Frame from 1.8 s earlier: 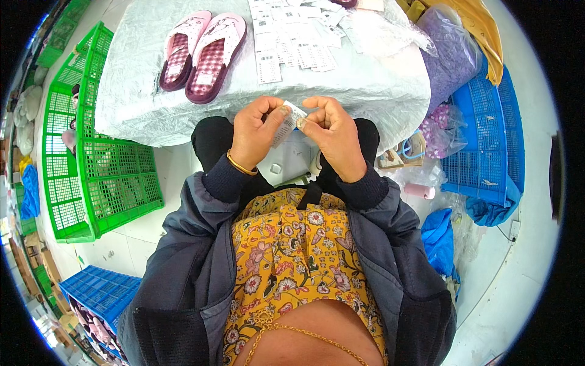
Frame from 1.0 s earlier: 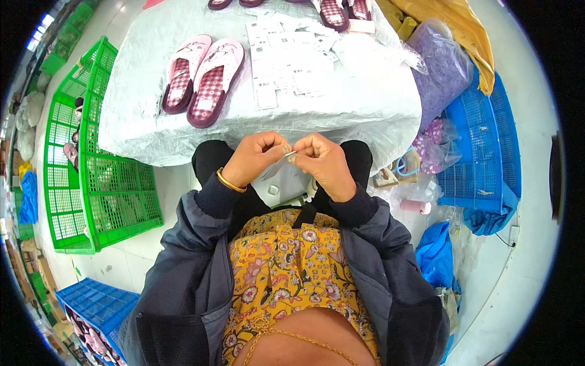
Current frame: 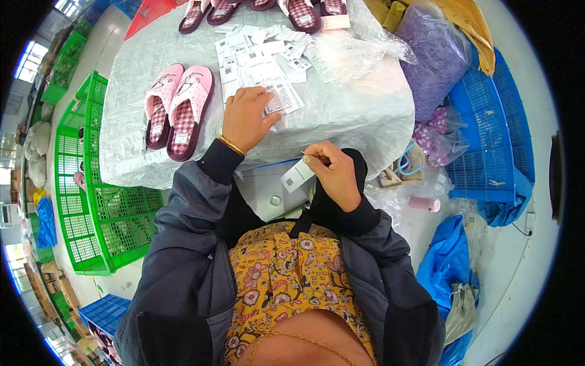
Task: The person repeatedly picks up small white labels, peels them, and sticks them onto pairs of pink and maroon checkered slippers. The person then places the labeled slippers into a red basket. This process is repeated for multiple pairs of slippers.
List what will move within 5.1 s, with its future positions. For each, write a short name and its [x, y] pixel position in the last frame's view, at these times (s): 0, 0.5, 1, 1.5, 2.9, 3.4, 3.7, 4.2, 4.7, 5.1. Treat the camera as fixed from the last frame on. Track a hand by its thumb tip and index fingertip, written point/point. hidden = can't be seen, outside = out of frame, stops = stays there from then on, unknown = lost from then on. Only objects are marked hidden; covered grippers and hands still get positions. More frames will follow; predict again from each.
white QR code tag: [297, 175] [305, 164] [314, 169] [311, 167] [313, 167] [312, 168] [323, 163] [296, 182] [303, 184] [305, 184]
white printed tag: hidden hidden hidden hidden [313, 79] [317, 80] [314, 125] [289, 167] [286, 158] [289, 158]
left hand: [277, 115]/[271, 95] [277, 70]/[276, 59] [281, 59]/[283, 44] [314, 77]/[316, 67] [322, 92]/[314, 81] [309, 94]/[312, 88] [294, 136]/[306, 130] [285, 160]/[289, 153] [282, 159]/[281, 156] [283, 161]/[282, 156]
right hand: [306, 161]/[308, 154] [306, 159]/[308, 154] [319, 159]/[321, 155] [322, 157]/[323, 154] [322, 158]/[323, 154] [322, 157]/[323, 153] [334, 137]/[331, 135] [299, 156]/[300, 154] [295, 162]/[303, 144] [299, 163]/[301, 146]

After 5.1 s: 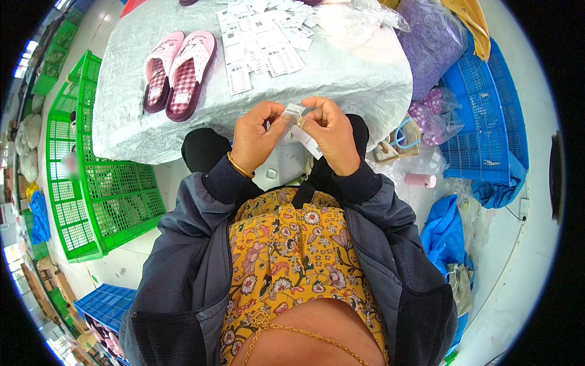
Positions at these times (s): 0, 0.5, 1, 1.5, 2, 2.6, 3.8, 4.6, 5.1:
white QR code tag: [308, 143] [309, 140] [309, 143] [307, 152] [312, 143] [322, 137] [303, 136] [271, 154] [245, 152]
white printed tag: [292, 116] [294, 116] [294, 117] [291, 132] [305, 137] [321, 131] [313, 126] [281, 141] [257, 143]
small white label: hidden hidden hidden [301, 42] [301, 42] [301, 45] [325, 89] [283, 109] hidden
left hand: [286, 119]/[285, 114] [288, 119]/[286, 115] [288, 120]/[287, 116] [289, 123]/[290, 123] [301, 120]/[294, 120] [297, 53]/[295, 43] [307, 94]/[315, 81] [278, 109]/[277, 101] [159, 85]/[161, 74]
right hand: [302, 121]/[304, 105] [302, 121]/[304, 106] [304, 122]/[305, 107] [295, 131]/[295, 125] [306, 124]/[310, 111] [316, 118]/[317, 112] [316, 99]/[326, 84] [289, 109]/[290, 107] [279, 126]/[276, 127]

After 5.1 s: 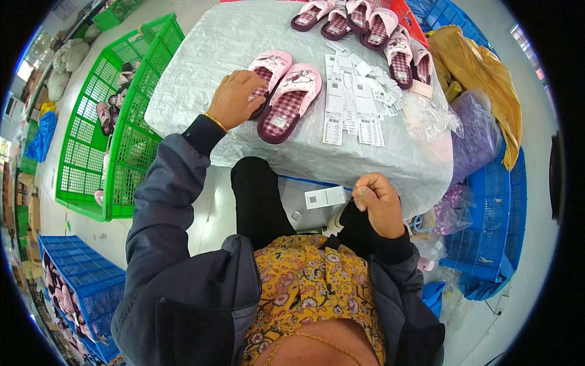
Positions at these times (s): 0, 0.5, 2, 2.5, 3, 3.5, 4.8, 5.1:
first pair of pink checkered slippers: [281, 94] [279, 95] [299, 118] [298, 119] [299, 119] stops
white QR code tag: [322, 198] [310, 209] [287, 175] [305, 177] [287, 174] [295, 175] [301, 168] [302, 170]
white printed tag: [335, 195] [318, 194] hidden hidden hidden hidden [293, 175] [293, 175]
left hand: [257, 95]/[265, 86] [264, 94]/[285, 97] [302, 102]/[303, 102] [301, 107]/[305, 107] [300, 107]/[306, 107] [304, 104]/[309, 100] [283, 113]/[291, 106] [285, 113]/[290, 107]
right hand: [360, 189]/[356, 188] [344, 189]/[341, 188] [317, 119]/[325, 113] [314, 124]/[321, 117] [312, 118]/[320, 114] [311, 116]/[319, 110] [297, 122]/[302, 110] [298, 122]/[305, 109]

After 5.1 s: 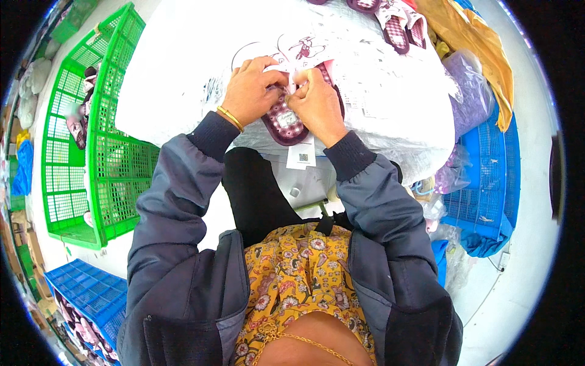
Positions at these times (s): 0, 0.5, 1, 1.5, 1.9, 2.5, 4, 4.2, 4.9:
white QR code tag: [304, 152] [305, 152] [305, 152] [305, 149] [299, 154] [335, 136] hidden [327, 107] [304, 110]
white printed tag: [295, 159] [296, 159] [295, 160] [296, 158] [288, 158] [333, 145] hidden [326, 111] [302, 112]
left hand: [277, 90]/[282, 83] [278, 90]/[283, 82] [276, 82]/[278, 77] [271, 68]/[269, 66] [271, 69]/[268, 67] [270, 69]/[268, 68] [293, 81]/[299, 80] [293, 83]/[299, 81] [297, 90]/[302, 87]
right hand: [294, 98]/[300, 83] [291, 95]/[299, 80] [291, 92]/[300, 81] [312, 149]/[319, 143] [302, 138]/[297, 130] [337, 112]/[342, 99] [339, 124]/[339, 105] [360, 107]/[356, 93] [325, 112]/[325, 100]

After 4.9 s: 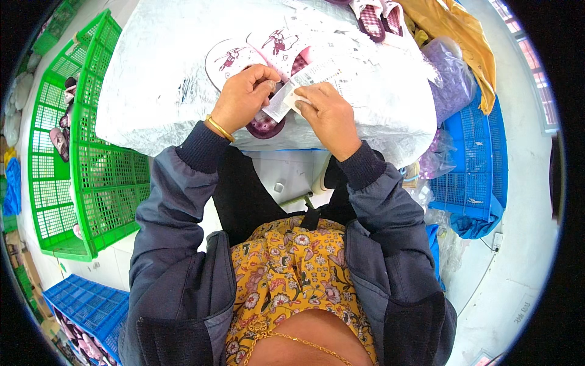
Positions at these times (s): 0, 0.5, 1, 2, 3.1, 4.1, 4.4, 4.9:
white QR code tag: [280, 103] [281, 105] [282, 112] [280, 114] [274, 118] hidden hidden hidden
white printed tag: [278, 106] [279, 108] [280, 115] [278, 117] [273, 120] hidden hidden hidden
left hand: [271, 84]/[277, 81] [271, 89]/[277, 86] [277, 91]/[279, 85] [274, 92]/[279, 86] [216, 82]/[213, 79] [200, 100]/[196, 90] [200, 105]/[196, 96] [200, 94]/[194, 80]
right hand: [301, 104]/[301, 92] [297, 99]/[297, 95] [294, 89]/[296, 87] [285, 92]/[288, 89] [262, 72]/[266, 55] outside outside outside

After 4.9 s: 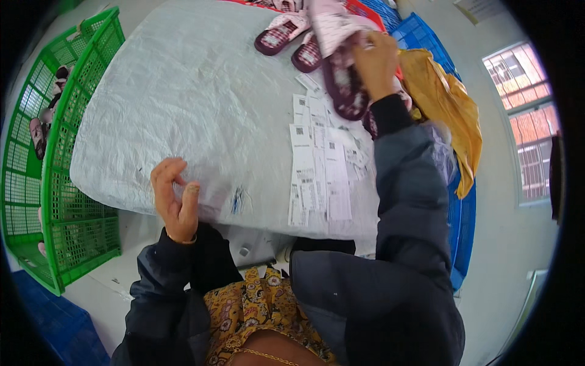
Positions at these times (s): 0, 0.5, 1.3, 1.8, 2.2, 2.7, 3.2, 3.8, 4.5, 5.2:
second pair of pink checkered slippers: [346, 59] [230, 177] [242, 177] stops
pale pink tag: hidden [408, 162] [392, 136] [398, 133] [394, 139] [431, 175] [407, 216] [403, 218] [417, 268] [428, 280]
thin plastic tag string: hidden hidden hidden hidden hidden hidden hidden hidden [373, 266] [365, 278]
left hand: [187, 183]/[182, 164] [175, 155]/[179, 139] [165, 159]/[171, 146] [157, 151]/[160, 139] [145, 154]/[146, 141] [363, 189]/[381, 166] [368, 163]/[355, 160] [387, 190]/[385, 189] [376, 235]/[373, 231] [389, 234]/[390, 234]
right hand: [355, 41]/[364, 38] [233, 152]/[242, 132] [390, 132]/[403, 131] [399, 125]/[400, 129] [395, 129]/[395, 131] [422, 145]/[420, 140] [380, 203]/[387, 195] [353, 258]/[353, 256] [390, 246]/[396, 235] [380, 257]/[381, 246]

